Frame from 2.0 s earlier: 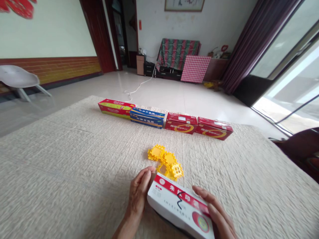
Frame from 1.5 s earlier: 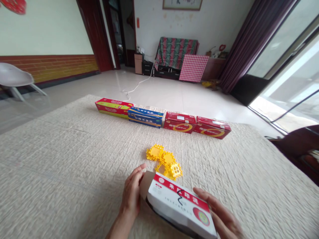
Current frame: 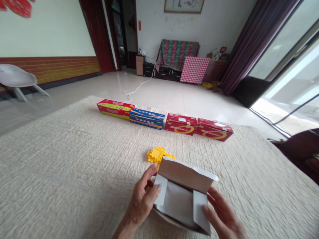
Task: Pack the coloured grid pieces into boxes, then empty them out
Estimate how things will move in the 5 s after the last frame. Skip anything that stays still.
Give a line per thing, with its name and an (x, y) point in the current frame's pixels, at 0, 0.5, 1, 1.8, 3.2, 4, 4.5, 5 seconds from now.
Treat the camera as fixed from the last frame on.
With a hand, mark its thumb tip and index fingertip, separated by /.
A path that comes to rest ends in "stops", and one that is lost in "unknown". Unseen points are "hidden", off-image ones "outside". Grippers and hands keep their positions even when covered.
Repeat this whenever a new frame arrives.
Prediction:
white cardboard box with red stripe: (182, 198) (183, 201) (178, 211) (180, 214) (195, 222) (195, 223) (196, 225) (195, 226)
left hand: (159, 183)/(156, 166) (161, 186)/(158, 169) (151, 174)/(156, 167) (156, 181)/(158, 169) (162, 203)/(167, 183) (160, 205)/(168, 184) (159, 194)/(168, 185) (154, 202)/(164, 180)
right hand: (206, 201)/(207, 186) (207, 212)/(201, 196) (199, 215)/(196, 199) (195, 217)/(194, 201) (201, 219)/(199, 202) (202, 221)/(199, 205) (200, 221)/(199, 200) (202, 222)/(198, 199)

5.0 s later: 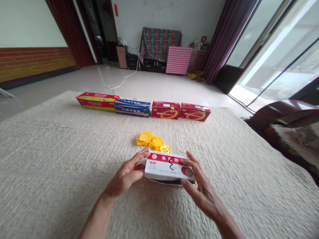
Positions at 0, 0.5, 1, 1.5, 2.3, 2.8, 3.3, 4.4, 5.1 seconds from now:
white cardboard box with red stripe: (168, 169) (168, 168) (167, 168) (183, 177) (248, 146) stops
red battery box with gold ring: (195, 112) (195, 112) (195, 112) (195, 112) (195, 112) (195, 112) (195, 116) (159, 147) (164, 156)
left hand: (143, 172)/(150, 154) (153, 166)/(155, 158) (151, 165)/(155, 160) (154, 163)/(155, 152) (134, 153)/(133, 149) (133, 156)/(131, 153) (135, 157)/(135, 154) (134, 154)/(135, 150) (144, 159)/(139, 146)
right hand: (182, 178)/(180, 164) (180, 181)/(178, 163) (181, 177)/(178, 164) (201, 194)/(196, 173) (244, 149)/(251, 138) (193, 117)/(195, 104) (197, 117)/(199, 110) (175, 154)/(167, 141) (184, 163)/(185, 151)

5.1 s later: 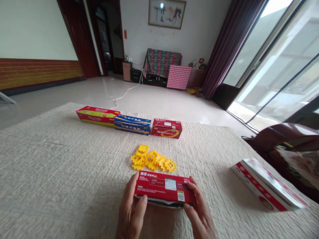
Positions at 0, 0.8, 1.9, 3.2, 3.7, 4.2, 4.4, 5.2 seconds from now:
red battery box with gold ring: (164, 190) (165, 191) (169, 197) (170, 197) (170, 201) (169, 210) (162, 169) (138, 135)
green grid pieces: hidden hidden (164, 202) (167, 206) (168, 212) (167, 227) (161, 183) (122, 172)
left hand: (141, 192)/(136, 173) (143, 194)/(138, 170) (142, 192)/(138, 170) (139, 190)/(143, 184) (137, 197)/(145, 175) (133, 201)/(142, 179) (129, 172)/(136, 153) (116, 140)/(120, 128)
right hand: (187, 199)/(188, 182) (189, 200)/(189, 180) (197, 192)/(199, 199) unknown

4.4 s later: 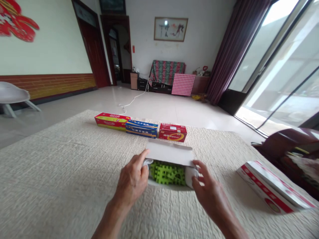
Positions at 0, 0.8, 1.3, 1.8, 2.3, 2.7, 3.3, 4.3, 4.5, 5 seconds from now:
red battery box with gold ring: (169, 166) (147, 137) (160, 140) (182, 184) (179, 179) (180, 180) (180, 183) (180, 187) stops
green grid pieces: (168, 174) (138, 164) stops
left hand: (142, 167)/(148, 152) (129, 142)/(133, 132) (137, 142)/(142, 129) (157, 181)/(158, 167) (145, 176)/(147, 168) (145, 176)/(144, 167) (154, 177)/(151, 169) (150, 174)/(154, 169) (145, 174)/(151, 168) (155, 178)/(154, 169)
right hand: (193, 178)/(191, 165) (163, 148)/(163, 140) (177, 149)/(179, 139) (204, 192)/(205, 179) (213, 190)/(211, 182) (207, 190)/(207, 179) (202, 193)/(203, 177) (211, 189)/(202, 180) (210, 189)/(201, 180) (203, 190)/(200, 180)

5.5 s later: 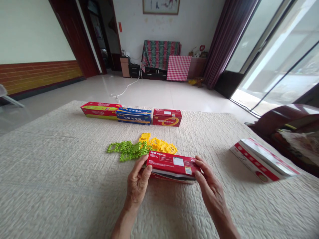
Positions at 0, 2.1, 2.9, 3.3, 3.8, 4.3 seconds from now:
red battery box with gold ring: (172, 167) (205, 122) (206, 125) stops
red battery box with gold ring: (167, 118) (167, 118) (169, 117) (174, 116) (159, 171) (162, 160)
left hand: (150, 166)/(148, 156) (158, 144)/(160, 136) (159, 118)/(160, 114) (159, 118)/(160, 110) (133, 179)/(140, 165) (143, 167)/(143, 156)
right hand: (197, 171)/(194, 161) (219, 127)/(218, 122) (179, 119)/(178, 115) (188, 121)/(186, 115) (181, 181)/(181, 168) (183, 177)/(187, 163)

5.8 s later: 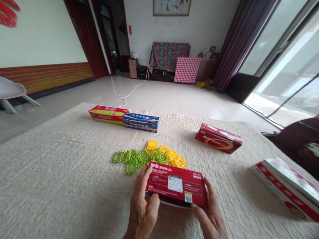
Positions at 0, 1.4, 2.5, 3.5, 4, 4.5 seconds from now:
red battery box with gold ring: (176, 186) (184, 191) (191, 201) (187, 208) (185, 205) (187, 194)
red grid pieces: hidden hidden (184, 211) (181, 221) (182, 221) (184, 196)
left hand: (151, 192)/(150, 168) (150, 195)/(150, 167) (158, 189)/(157, 179) (146, 198)/(155, 175) (147, 203)/(156, 177) (148, 186)/(156, 163)
right hand: (197, 197)/(205, 178) (211, 199)/(210, 183) (204, 212)/(211, 192) (226, 222)/(224, 209) (215, 218)/(214, 198) (220, 199)/(224, 179)

